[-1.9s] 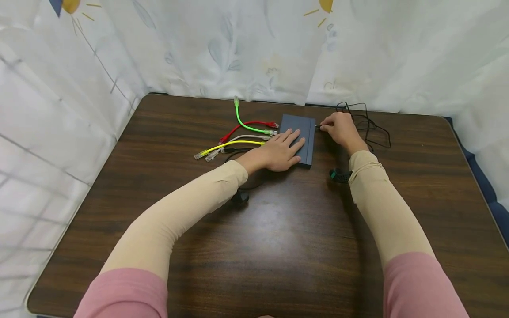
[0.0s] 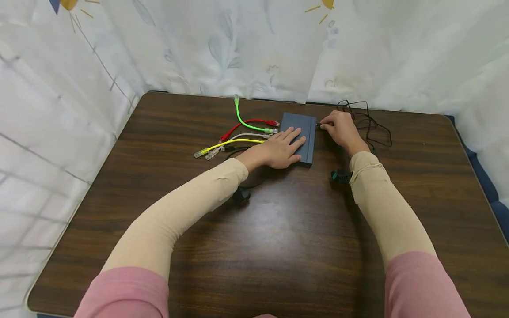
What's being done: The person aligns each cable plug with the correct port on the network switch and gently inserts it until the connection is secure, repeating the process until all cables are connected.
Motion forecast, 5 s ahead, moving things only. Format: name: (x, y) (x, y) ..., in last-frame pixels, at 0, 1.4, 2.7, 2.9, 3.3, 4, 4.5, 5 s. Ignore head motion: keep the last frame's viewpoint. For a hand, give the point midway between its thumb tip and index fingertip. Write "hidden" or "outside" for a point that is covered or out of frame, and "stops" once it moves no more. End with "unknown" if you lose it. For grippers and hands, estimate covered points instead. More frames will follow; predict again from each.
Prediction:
right hand: (315, 125) (314, 123) (300, 127) (296, 129) (288, 129) (282, 132) (282, 136) (282, 136)

